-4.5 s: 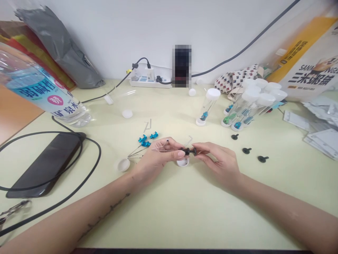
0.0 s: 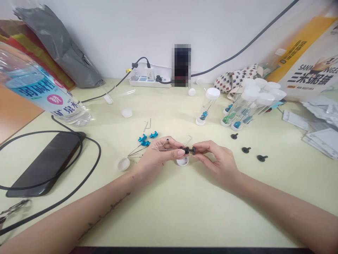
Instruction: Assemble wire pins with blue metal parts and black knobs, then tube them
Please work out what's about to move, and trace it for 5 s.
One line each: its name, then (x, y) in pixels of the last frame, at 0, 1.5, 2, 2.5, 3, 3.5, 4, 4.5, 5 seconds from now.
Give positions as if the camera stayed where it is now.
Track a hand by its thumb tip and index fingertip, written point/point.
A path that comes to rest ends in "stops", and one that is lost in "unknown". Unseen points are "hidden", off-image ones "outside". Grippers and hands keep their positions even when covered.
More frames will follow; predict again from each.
black knob and wire pin assembly: (188, 150) (186, 141) (183, 144) stops
left hand: (185, 152)/(181, 150) (183, 145)/(180, 142) (180, 146)/(177, 143) stops
right hand: (196, 155)/(194, 149) (195, 144)/(189, 142) (195, 148)/(188, 144) (193, 151)/(189, 141) (193, 151)/(189, 144) stops

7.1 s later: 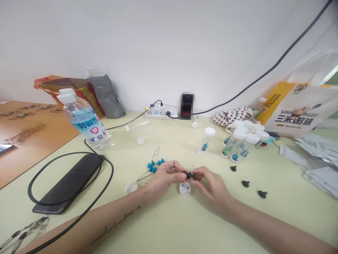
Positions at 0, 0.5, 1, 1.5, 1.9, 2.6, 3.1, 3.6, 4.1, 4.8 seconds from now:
right hand: (195, 181)/(193, 176) (194, 182)/(193, 176) (194, 182)/(193, 175) (194, 181)/(194, 180) (199, 179)/(195, 183) (201, 180)/(192, 172) (200, 178)/(192, 173) (201, 187)/(190, 183) (203, 179)/(191, 170) (201, 189)/(189, 182)

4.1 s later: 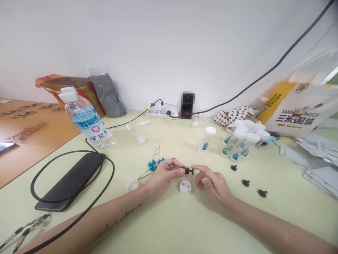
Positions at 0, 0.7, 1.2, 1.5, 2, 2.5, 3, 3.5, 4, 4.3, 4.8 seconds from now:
right hand: (203, 178)/(192, 169) (202, 188)/(189, 181) (200, 178)/(191, 170) (202, 179)/(193, 178) (201, 175)/(193, 168) (201, 176)/(191, 169) (204, 172)/(193, 169) (208, 172)/(195, 163) (204, 173)/(192, 174) (204, 174)/(192, 172) (203, 174)/(192, 176)

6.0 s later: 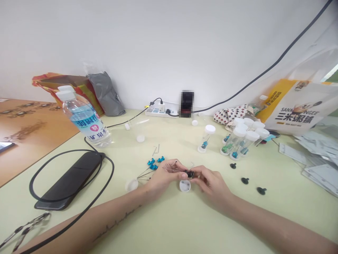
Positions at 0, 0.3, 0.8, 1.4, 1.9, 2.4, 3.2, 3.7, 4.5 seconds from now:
black knob and wire pin assembly: (189, 174) (190, 175) (188, 183) (189, 178) (190, 176) (192, 176) (196, 174) stops
white lid holding small screws: (185, 186) (185, 186) (183, 190) (181, 194) stops
left hand: (189, 176)/(186, 173) (189, 178)/(187, 174) (193, 187)/(181, 189) (192, 179)/(182, 185) (192, 177)/(184, 184) (189, 176)/(186, 182) (155, 207)/(156, 199) (173, 184)/(165, 187) (196, 134)/(198, 125)
right hand: (194, 178)/(190, 175) (195, 177)/(192, 178) (195, 185)/(191, 181) (194, 184)/(193, 187) (194, 181)/(194, 186) (193, 176)/(192, 179) (198, 175)/(193, 174) (199, 177)/(194, 178) (193, 178)/(188, 174)

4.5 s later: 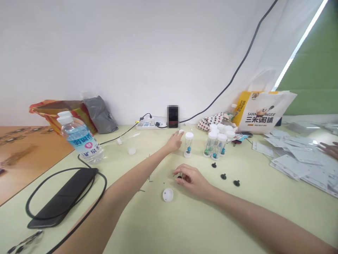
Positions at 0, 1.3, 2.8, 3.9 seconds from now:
clear plastic tube with white end cap: (182, 129) (161, 184) (161, 184) (175, 174)
left hand: (183, 142)/(184, 134) outside outside (173, 180)/(178, 171)
right hand: (177, 180)/(174, 176) (179, 177)/(176, 178) (178, 179)/(177, 177) (192, 164)/(189, 166)

